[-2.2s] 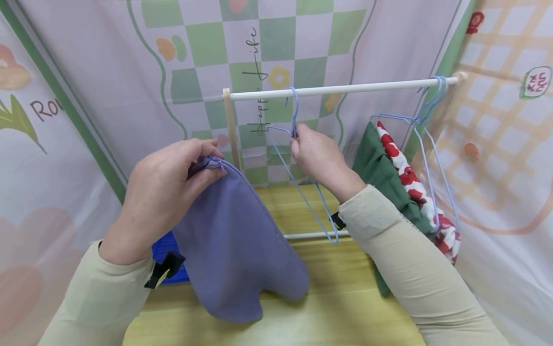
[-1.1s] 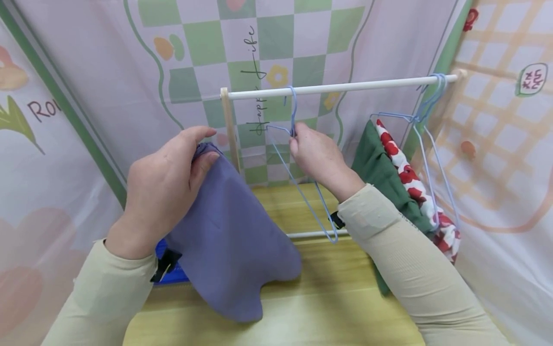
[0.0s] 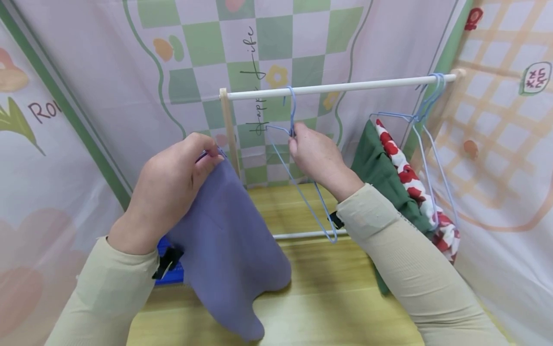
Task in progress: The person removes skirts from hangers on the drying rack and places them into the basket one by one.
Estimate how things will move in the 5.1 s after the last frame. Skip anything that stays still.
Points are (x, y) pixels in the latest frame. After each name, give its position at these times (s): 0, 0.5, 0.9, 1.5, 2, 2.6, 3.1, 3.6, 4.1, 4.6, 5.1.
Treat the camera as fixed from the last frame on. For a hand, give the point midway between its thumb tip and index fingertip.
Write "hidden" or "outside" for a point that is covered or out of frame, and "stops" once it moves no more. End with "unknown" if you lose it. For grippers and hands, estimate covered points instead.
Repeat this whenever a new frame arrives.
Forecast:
purple skirt: (228, 244) (220, 247) (223, 238) (223, 231) (212, 232) (199, 216) (186, 207) (163, 199) (162, 184) (173, 173) (191, 162)
left hand: (227, 158) (231, 175) (231, 180) (217, 176) (207, 178) (192, 165) (169, 143) (135, 124) (138, 103) (154, 85) (173, 79)

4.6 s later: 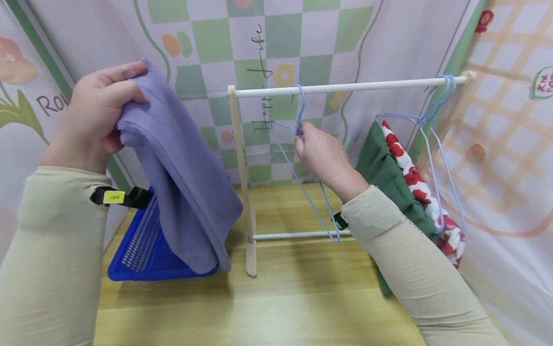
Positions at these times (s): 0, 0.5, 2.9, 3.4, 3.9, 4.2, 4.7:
purple skirt: (180, 168) (198, 158) hidden (170, 191) (167, 198) (167, 199) (168, 209)
left hand: (164, 81) (182, 75) unknown

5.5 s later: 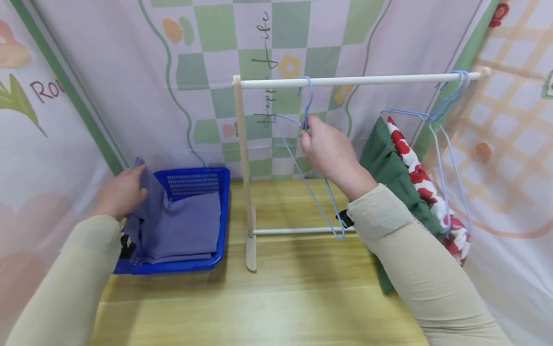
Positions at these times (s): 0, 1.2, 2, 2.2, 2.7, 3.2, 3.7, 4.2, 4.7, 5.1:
purple skirt: (175, 226) (196, 226) (196, 228) stops
left hand: (155, 176) (205, 190) (218, 202) (219, 204) (219, 206) (220, 209) (222, 211) (225, 214) (227, 217) (228, 218)

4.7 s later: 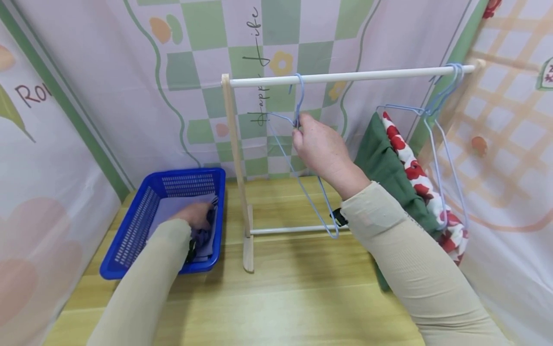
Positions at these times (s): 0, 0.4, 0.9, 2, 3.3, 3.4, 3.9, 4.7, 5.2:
purple skirt: (194, 232) (194, 232) (194, 232) (194, 230) (164, 226) stops
light blue wire hanger: (304, 165) (305, 166) (304, 166) (304, 167) (303, 167) (303, 167) (302, 166) (291, 169) (280, 170)
left hand: (223, 218) (225, 218) (225, 218) (225, 203) (236, 148) (238, 147) (252, 144) (254, 150) (254, 149)
right hand: (307, 130) (307, 130) (307, 131) (306, 131) (306, 131) (306, 131) (305, 130) (295, 132) (283, 133)

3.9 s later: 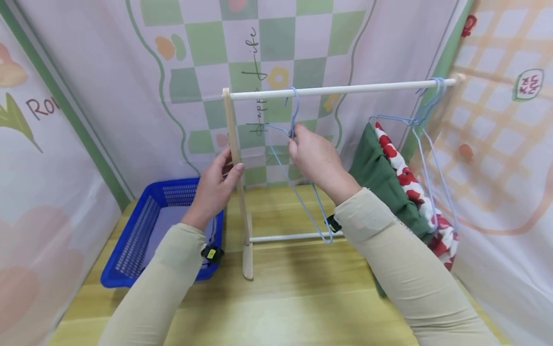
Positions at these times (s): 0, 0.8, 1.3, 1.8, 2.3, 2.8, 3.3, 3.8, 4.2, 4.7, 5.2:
light blue wire hanger: (300, 174) (290, 176) (278, 178) (273, 178) (267, 178) (264, 179) (264, 179) (267, 178) (266, 175) (263, 178) (263, 178)
right hand: (302, 140) (293, 141) (281, 142) (275, 143) (269, 144) (267, 145) (268, 141) (273, 137) (286, 133) (327, 130) (395, 133)

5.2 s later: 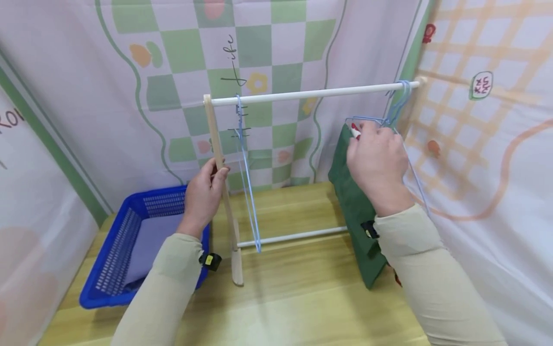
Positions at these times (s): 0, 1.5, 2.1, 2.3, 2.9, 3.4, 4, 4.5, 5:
green skirt: (357, 207) (357, 202) (350, 207) (348, 206) (339, 209) (336, 210) (332, 211) (325, 213) (321, 214)
light blue wire hanger: (385, 144) (379, 158) (369, 158) (366, 158) (355, 161) (356, 162) (347, 164) (339, 166) (332, 167)
right hand: (370, 133) (399, 151) (387, 146) (384, 145) (373, 144) (369, 141) (358, 142) (351, 145) (343, 148)

